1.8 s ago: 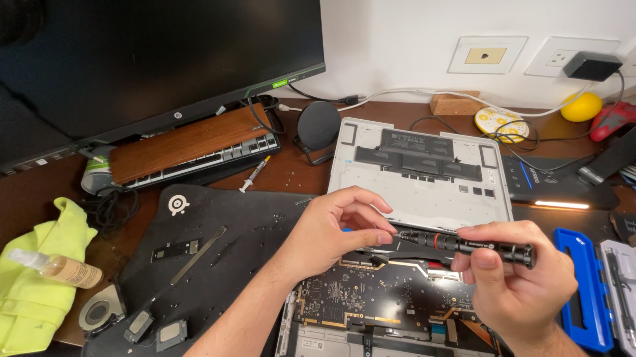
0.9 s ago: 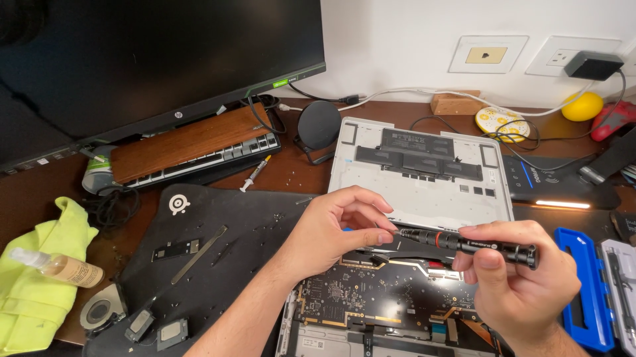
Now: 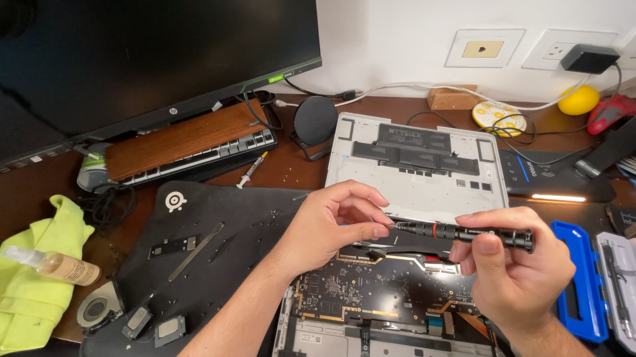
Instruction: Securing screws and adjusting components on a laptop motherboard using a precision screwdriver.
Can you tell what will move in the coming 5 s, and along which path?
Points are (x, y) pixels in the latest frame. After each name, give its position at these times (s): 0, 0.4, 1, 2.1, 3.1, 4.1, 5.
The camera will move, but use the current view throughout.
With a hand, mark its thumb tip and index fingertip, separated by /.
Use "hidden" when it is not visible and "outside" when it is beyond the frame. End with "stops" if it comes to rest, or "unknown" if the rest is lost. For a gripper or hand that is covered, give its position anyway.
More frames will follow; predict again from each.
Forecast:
black precision screwdriver with red ring: (462, 233) (462, 235) (449, 242) (488, 231) (429, 273) (432, 304) (440, 299)
left hand: (386, 232)/(384, 208) (386, 233)/(383, 208) (385, 232)/(389, 211) (397, 276)/(403, 264) (391, 280)/(401, 251) (420, 337)/(430, 304) (409, 314)/(455, 271)
right hand: (484, 230)/(468, 223) (485, 233)/(470, 225) (453, 246)/(452, 233) (515, 199)/(490, 214) (412, 266)/(425, 281) (433, 298)/(456, 297) (415, 312)/(459, 282)

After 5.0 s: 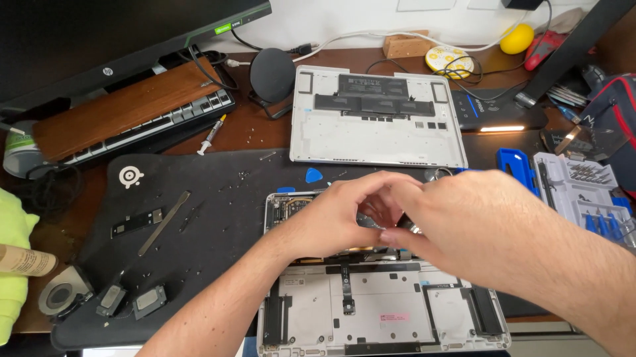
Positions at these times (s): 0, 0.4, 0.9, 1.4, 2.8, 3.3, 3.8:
left hand: (382, 239)/(419, 193) (403, 256)/(417, 217) (394, 238)/(416, 215) (399, 245)/(392, 224) (388, 237)/(420, 192) (393, 231)/(422, 186) (400, 245)/(425, 185)
right hand: (387, 239)/(424, 208) (380, 220)/(423, 214) (392, 236)/(424, 209) (392, 233)/(420, 213) (410, 230)/(419, 212) (398, 233)/(426, 212) (398, 237)/(426, 218)

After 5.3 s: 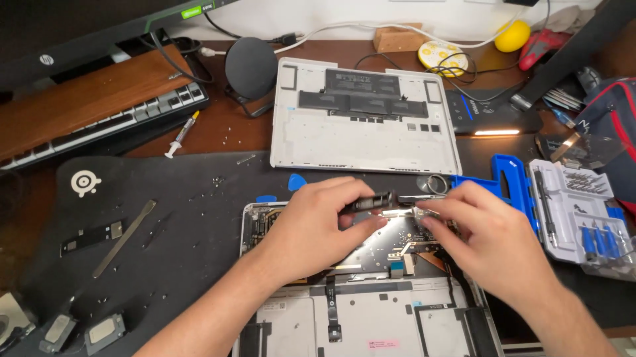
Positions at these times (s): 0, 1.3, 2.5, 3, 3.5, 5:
black precision screwdriver with red ring: (350, 206) (375, 201) (373, 201) (366, 231) (371, 222) (378, 216)
left hand: (384, 220)/(375, 212) (375, 208)/(365, 212) (380, 210)/(363, 214) (355, 229)/(373, 233) (363, 224)/(370, 224) (379, 215)/(398, 211)
right hand: (427, 223)/(421, 209) (416, 211)/(406, 205) (418, 207)/(407, 207) (434, 212)/(403, 222) (429, 204)/(432, 200) (419, 207)/(421, 215)

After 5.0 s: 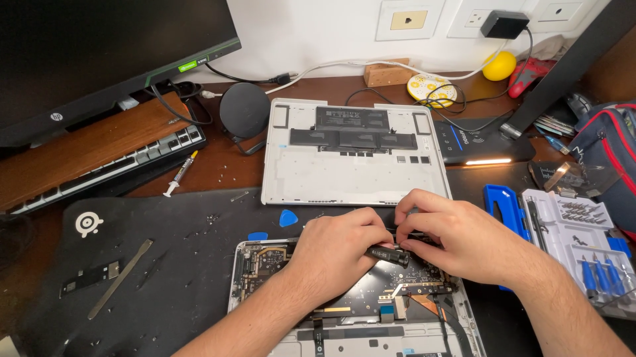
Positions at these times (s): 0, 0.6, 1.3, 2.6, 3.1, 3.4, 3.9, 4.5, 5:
black precision screwdriver with red ring: (368, 251) (367, 242) (366, 244) (373, 246) (380, 246) (380, 246) (382, 243) (383, 263) (390, 280)
left hand: (368, 250)/(387, 245) (367, 241)/(387, 239) (358, 245)/(390, 238) (380, 252)/(388, 246) (385, 253)/(381, 243) (386, 250)/(378, 239) (385, 251)/(379, 239) (379, 266)/(384, 258) (368, 267)/(374, 270)
right hand: (407, 242)/(410, 250) (415, 242)/(413, 243) (415, 245)/(412, 243) (420, 248)/(415, 246) (430, 248)/(414, 242) (423, 252)/(409, 241) (429, 249)/(413, 242) (421, 250)/(412, 258) (433, 198)/(427, 204)

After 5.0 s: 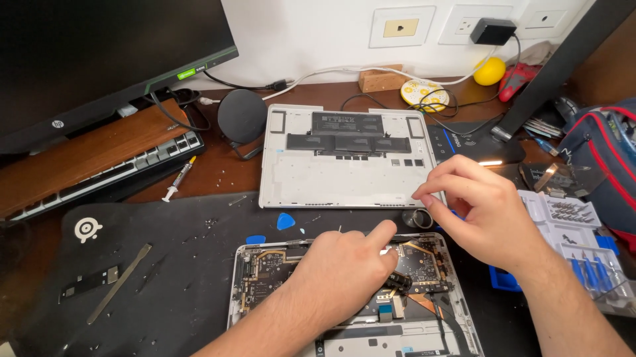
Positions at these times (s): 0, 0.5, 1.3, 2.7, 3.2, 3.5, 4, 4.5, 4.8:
black precision screwdriver with red ring: (386, 279) (382, 274) (385, 224) hidden hidden hidden (355, 285) hidden hidden
left hand: (364, 267)/(370, 270) (377, 268)/(376, 264) (387, 245)/(403, 216) (194, 309)/(202, 291) (221, 302)/(225, 301) (211, 298)/(216, 306) (217, 295)/(223, 293) (194, 308)/(213, 293) (198, 306)/(214, 293)
right hand: (426, 197)/(419, 203) (426, 193)/(418, 198) (408, 222)/(401, 209) unknown

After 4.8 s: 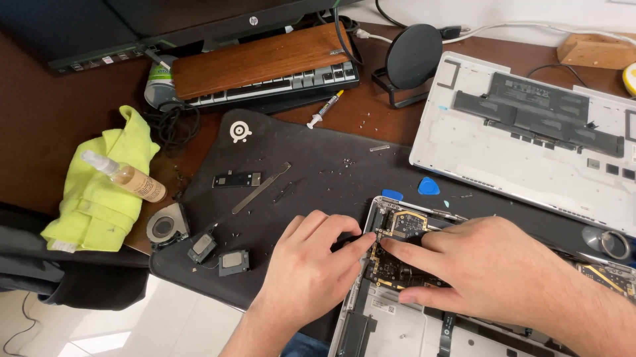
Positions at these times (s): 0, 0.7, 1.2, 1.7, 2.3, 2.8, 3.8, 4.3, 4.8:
black precision screwdriver with red ring: hidden hidden (502, 272) (540, 259) (537, 259) (539, 257) (537, 256) stops
left hand: (347, 243)/(370, 237) (349, 240)/(374, 239) (338, 237)/(373, 240) (369, 243)/(376, 237) (370, 235)/(358, 248) (373, 236)/(360, 249) (371, 236)/(359, 249) (372, 236)/(360, 249) (368, 239)/(375, 234)
right hand: (402, 299)/(389, 246) (412, 305)/(400, 244) (474, 313)/(460, 232) (511, 291)/(487, 218) (505, 288)/(484, 217) (506, 283)/(487, 214) (504, 282)/(486, 214) stops

